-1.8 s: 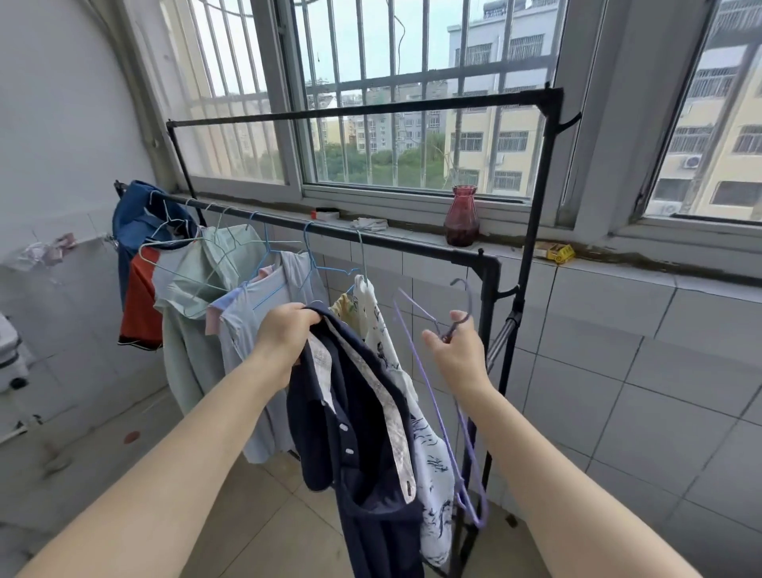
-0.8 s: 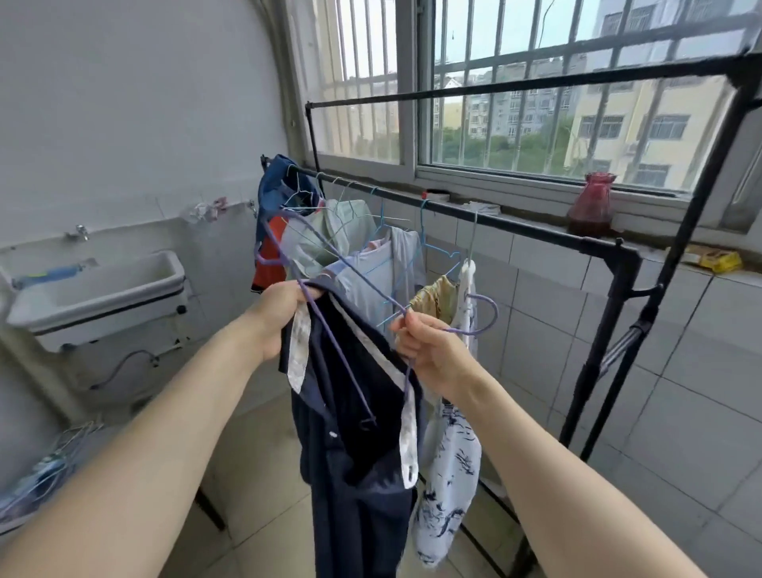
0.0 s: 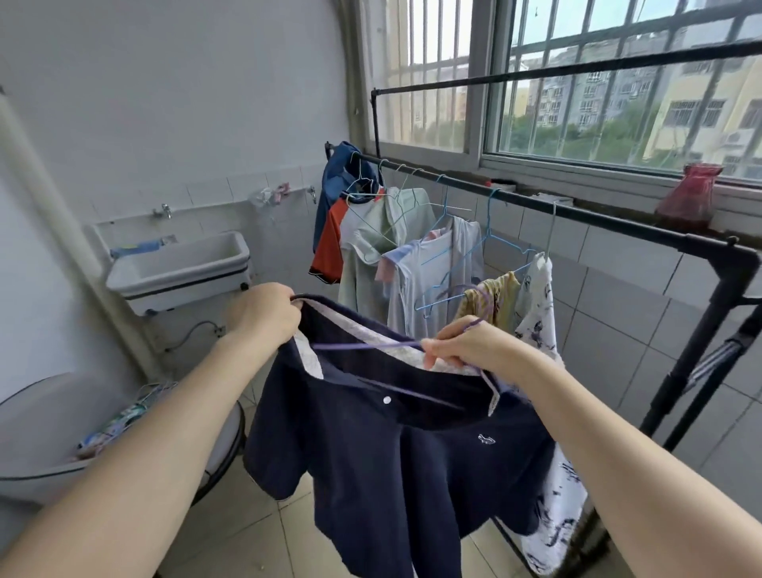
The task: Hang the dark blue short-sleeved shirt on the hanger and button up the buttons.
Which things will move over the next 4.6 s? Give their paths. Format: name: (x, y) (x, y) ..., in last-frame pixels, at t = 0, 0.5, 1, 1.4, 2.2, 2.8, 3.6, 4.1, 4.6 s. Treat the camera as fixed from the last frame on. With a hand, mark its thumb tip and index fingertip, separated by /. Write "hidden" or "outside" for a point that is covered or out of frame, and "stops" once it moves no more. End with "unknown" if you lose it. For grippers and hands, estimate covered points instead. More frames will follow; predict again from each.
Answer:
dark blue polo shirt: (387, 447) (409, 444) (428, 448) (404, 457) (368, 442) (354, 420) (515, 500) outside (646, 524)
purple hanger: (423, 352) (415, 313) (416, 336) (420, 312) (373, 319) (352, 265) (523, 325) (731, 406) (653, 347)
white printed shirt: (554, 441) (554, 441) (554, 441) (554, 441) (554, 441) (554, 441) (554, 441) (554, 441) (546, 334)
yellow striped garment: (492, 301) (492, 301) (492, 301) (492, 301) (492, 301) (492, 301) (492, 301) (492, 301) (508, 288)
left hand: (289, 298)/(292, 315) (331, 297)/(335, 307) (316, 292)/(315, 309) (376, 311)/(380, 320) (322, 301)/(320, 305) (300, 266)/(301, 276) (474, 323)/(464, 339) (602, 360)/(579, 341) (530, 326)/(526, 313)
right hand: (418, 340)/(425, 363) (412, 298)/(417, 319) (397, 325)/(406, 337) (400, 302)/(409, 322) (458, 311)/(451, 306) (423, 297)/(440, 307) (563, 358)/(563, 355) outside (693, 386)/(695, 390)

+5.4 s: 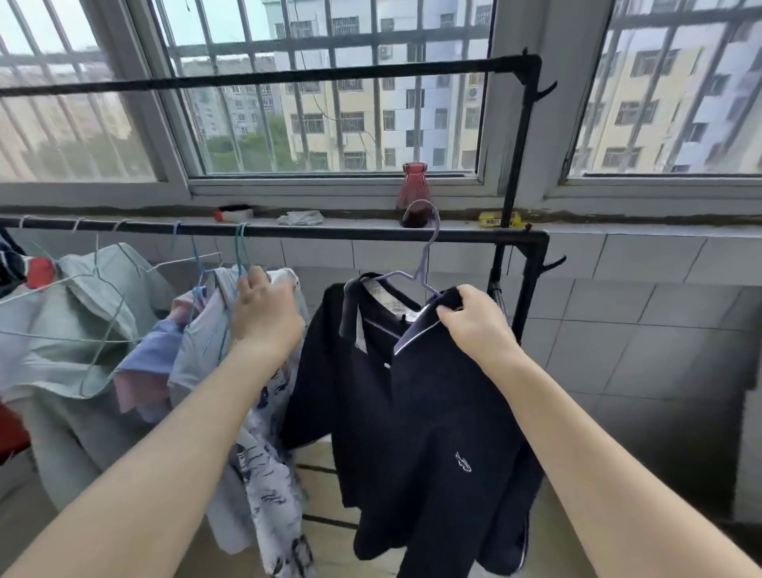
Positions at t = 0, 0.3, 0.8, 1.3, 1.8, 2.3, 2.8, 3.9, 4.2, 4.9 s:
dark blue polo shirt: (411, 435) (431, 422) (491, 430) (429, 396) (403, 405) (398, 423) stops
purple hanger: (414, 279) (443, 274) (459, 287) (447, 292) stops
white printed shirt: (268, 417) (291, 361) stops
left hand: (279, 310)/(286, 292) (396, 290)/(379, 266) (410, 323)/(418, 309) (410, 329)/(400, 330) (408, 327)/(404, 325) (402, 340)/(391, 340) (407, 354)/(395, 354) (401, 349)/(399, 347) (406, 350)/(405, 346) (410, 350)/(410, 347)
right hand: (442, 301)/(442, 300) (466, 293)/(470, 298) (481, 309)/(493, 297) (434, 377)/(444, 368) (425, 355)/(424, 350) (422, 358)/(427, 358) (428, 349)/(436, 354) (408, 353)/(408, 354) (416, 346)/(415, 357) (415, 355)/(415, 348)

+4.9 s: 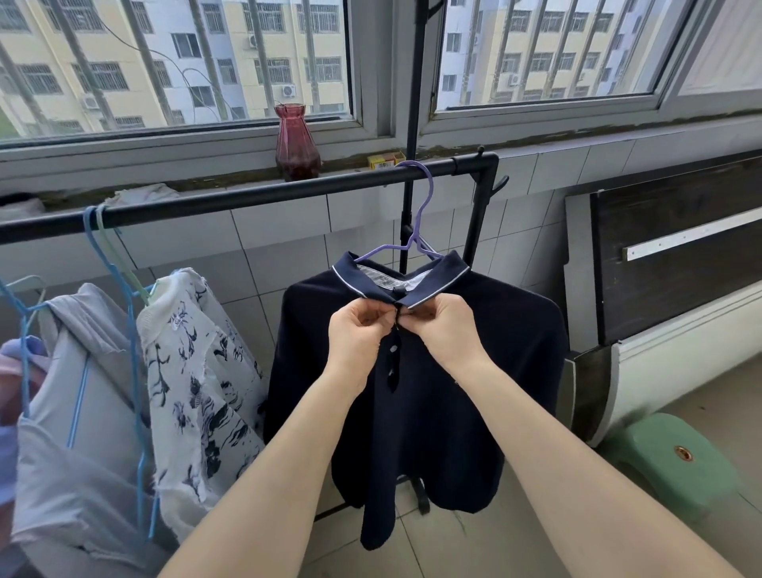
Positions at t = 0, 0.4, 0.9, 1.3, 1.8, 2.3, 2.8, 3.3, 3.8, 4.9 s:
dark blue polo shirt: (405, 393) (407, 389) (408, 388) (408, 389) (410, 388) (410, 388) (418, 381) (410, 392) (409, 400) (413, 393)
left hand: (393, 315)/(394, 312) (399, 317)/(397, 314) (399, 317)/(393, 309) (395, 325)/(382, 311) (389, 325)/(391, 307) (388, 345)/(390, 337) (398, 356)/(398, 356) (390, 357)/(391, 353) (387, 360)/(388, 352) (389, 358)/(390, 358)
right hand: (400, 319)/(397, 312) (401, 315)/(408, 332) (400, 317)/(408, 334) (399, 317)/(406, 331) (397, 319)/(409, 336) (400, 318)/(405, 315) (393, 355)/(409, 343) (399, 356)/(411, 345) (397, 349)/(419, 341) (421, 361)/(416, 356)

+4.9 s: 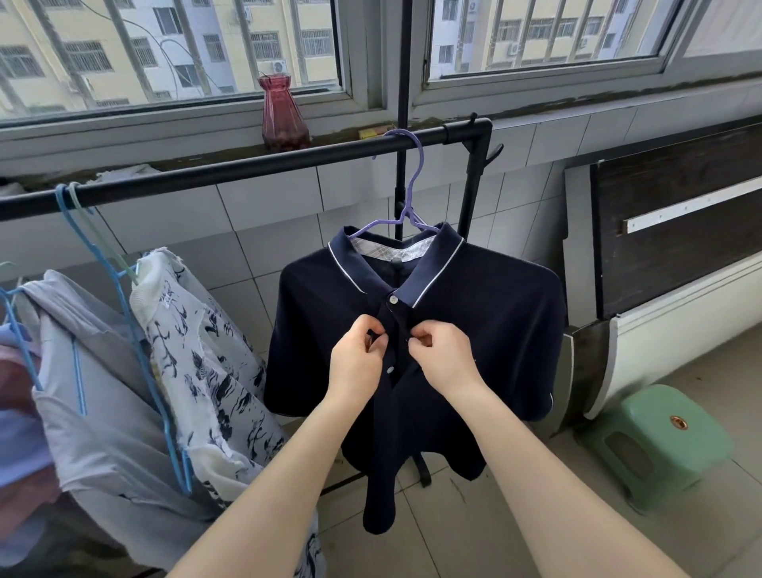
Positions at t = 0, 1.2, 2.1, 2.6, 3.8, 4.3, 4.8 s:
left hand: (382, 336)/(383, 336) (387, 340)/(385, 337) (398, 332)/(387, 337) (392, 333)/(379, 311) (397, 372)/(395, 364) (404, 377)/(403, 368) (393, 372)/(389, 370)
right hand: (415, 337)/(409, 333) (396, 338)/(397, 340) (394, 336)/(395, 340) (398, 337)/(399, 340) (403, 332)/(404, 336) (400, 360)/(406, 356) (413, 364)/(410, 364)

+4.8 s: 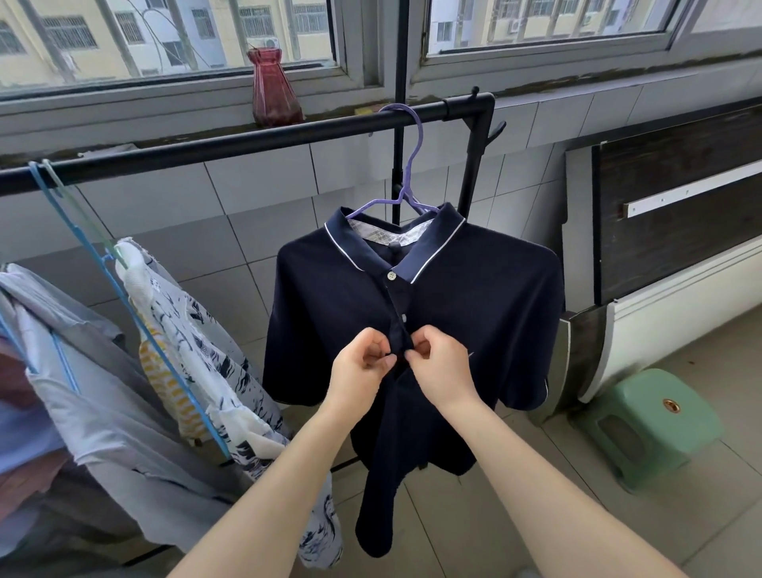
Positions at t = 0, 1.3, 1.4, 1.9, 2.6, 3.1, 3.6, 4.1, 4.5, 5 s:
dark blue polo shirt: (405, 358) (406, 340) (408, 340) (406, 334) (405, 335) (418, 340) (430, 330) (424, 319) (443, 327) (455, 331)
left hand: (391, 359)/(387, 357) (391, 359)/(402, 357) (391, 357)/(403, 354) (398, 344)/(385, 355) (386, 347)/(380, 333) (382, 337)/(389, 326) (383, 345)/(377, 333) (481, 350)/(483, 346) (484, 334)/(496, 330) (491, 332)/(482, 329)
right hand: (411, 351)/(409, 351) (415, 364)/(411, 364) (411, 360)/(411, 362) (402, 353)/(403, 361) (398, 350)/(402, 355) (463, 347)/(462, 343) (512, 335)/(515, 329) (556, 380)/(525, 358) (535, 398)/(527, 399) (609, 385)/(605, 378)

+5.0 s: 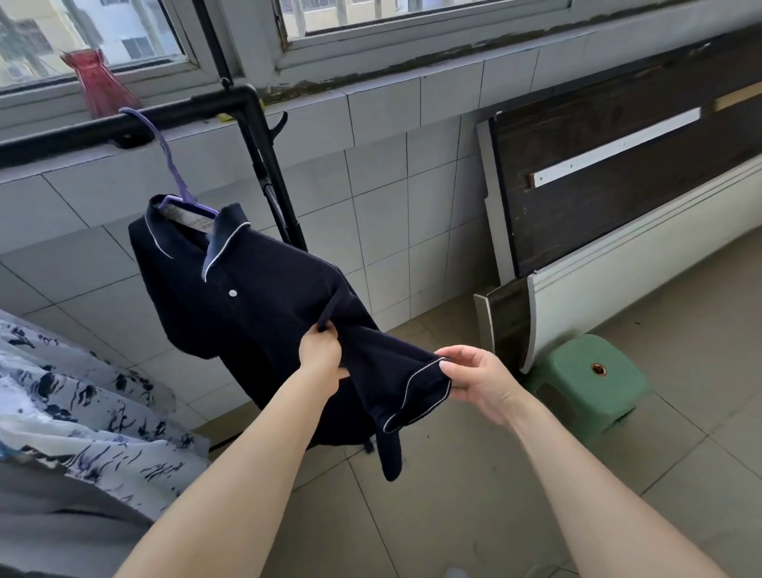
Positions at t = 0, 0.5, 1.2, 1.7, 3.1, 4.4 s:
dark blue polo shirt: (286, 328) (280, 325) (275, 319) (241, 340) (243, 334) (212, 350)
left hand: (331, 325)/(332, 321) (334, 318)/(333, 320) (342, 335)/(347, 322) (158, 248)/(148, 248) (181, 242)/(183, 249) (127, 216)/(147, 217)
right hand: (439, 368)/(436, 360) (467, 362)/(447, 352) (378, 277)/(375, 252) (251, 245)/(261, 255) (252, 241)/(258, 249) (267, 246)/(271, 246)

